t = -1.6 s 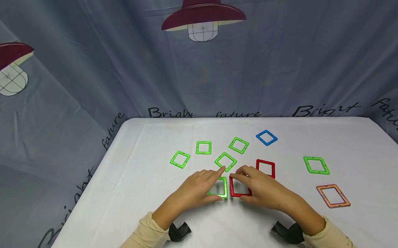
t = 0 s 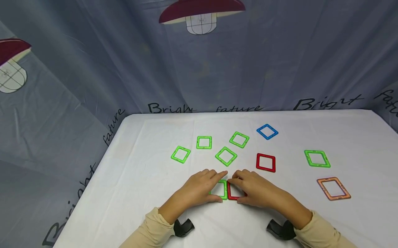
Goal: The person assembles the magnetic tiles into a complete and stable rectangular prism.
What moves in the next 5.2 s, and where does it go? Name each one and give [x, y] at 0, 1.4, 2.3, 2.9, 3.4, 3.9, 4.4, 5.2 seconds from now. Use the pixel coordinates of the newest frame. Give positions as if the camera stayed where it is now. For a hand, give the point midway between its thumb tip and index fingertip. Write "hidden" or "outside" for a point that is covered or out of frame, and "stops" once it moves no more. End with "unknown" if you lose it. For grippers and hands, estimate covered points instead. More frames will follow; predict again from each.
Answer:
green square magnetic tile: [181, 154] [181, 156] [181, 166] [183, 171] [192, 177] [203, 185] [205, 186] [208, 188]
left hand: [230, 187] [187, 157] [188, 165] [192, 172] [203, 178] [212, 185] stops

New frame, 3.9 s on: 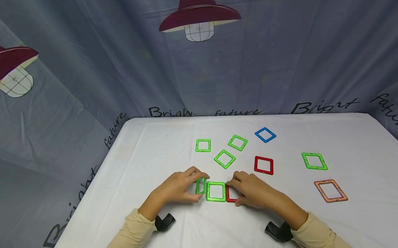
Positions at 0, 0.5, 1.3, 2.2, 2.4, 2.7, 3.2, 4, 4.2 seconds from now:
right hand: [236, 195] [236, 196] [236, 195] [236, 195] [235, 195] [229, 180] [210, 149] [207, 147] [208, 150]

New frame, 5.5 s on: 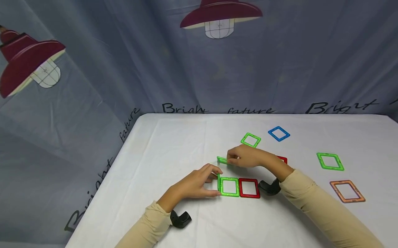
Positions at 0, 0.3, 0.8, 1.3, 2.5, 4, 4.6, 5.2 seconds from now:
green square magnetic tile: [226, 161] [229, 163] [230, 169] [229, 173] stops
green square magnetic tile: [237, 156] [237, 156] [237, 156] [237, 156] [237, 155] [243, 161] [249, 173] [249, 173]
right hand: [234, 164] [239, 165] [239, 171] [237, 174] [239, 160] [251, 159] [258, 171] [257, 173]

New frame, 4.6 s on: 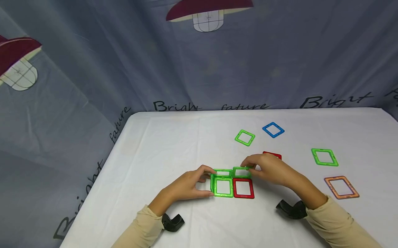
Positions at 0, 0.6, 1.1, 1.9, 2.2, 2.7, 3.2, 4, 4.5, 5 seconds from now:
green square magnetic tile: [223, 187] [223, 187] [223, 186] [217, 179] stops
red square magnetic tile: [243, 188] [243, 188] [243, 186] [235, 177] [236, 178] [235, 178] hidden hidden [236, 178] [236, 177]
green square magnetic tile: [212, 184] [212, 184] [212, 183] [206, 176] stops
green square magnetic tile: [223, 173] [223, 173] [222, 172] [215, 166] stops
green square magnetic tile: [243, 172] [242, 173] [242, 172] [234, 164] [234, 164] hidden hidden hidden [232, 164] [233, 164]
red square magnetic tile: [272, 161] [272, 161] [272, 161] [270, 160] [262, 153] [219, 166] [216, 172] stops
left hand: [219, 184] [219, 184] [219, 183] [213, 177] [213, 175] stops
right hand: [252, 170] [251, 172] [265, 157] [271, 161] [263, 155] [222, 166] [217, 172] [217, 174] [223, 165] [244, 140]

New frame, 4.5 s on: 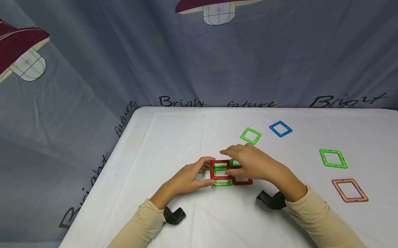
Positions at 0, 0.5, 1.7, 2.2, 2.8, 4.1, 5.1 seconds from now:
green square magnetic tile: [251, 136] [250, 136] [249, 158] [243, 167] stops
blue square magnetic tile: [280, 129] [280, 129] [280, 129] [280, 129] [280, 129] [280, 129] [275, 144]
right hand: [230, 163] [251, 138] [253, 157] [248, 165] [247, 166] [265, 128] [276, 143]

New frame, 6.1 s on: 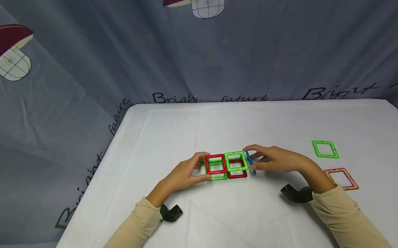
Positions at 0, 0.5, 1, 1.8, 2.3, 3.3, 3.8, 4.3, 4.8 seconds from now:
green square magnetic tile: [325, 149] [325, 149] [325, 149] [312, 154] [306, 156] [220, 184] [215, 180] [216, 178] [216, 177]

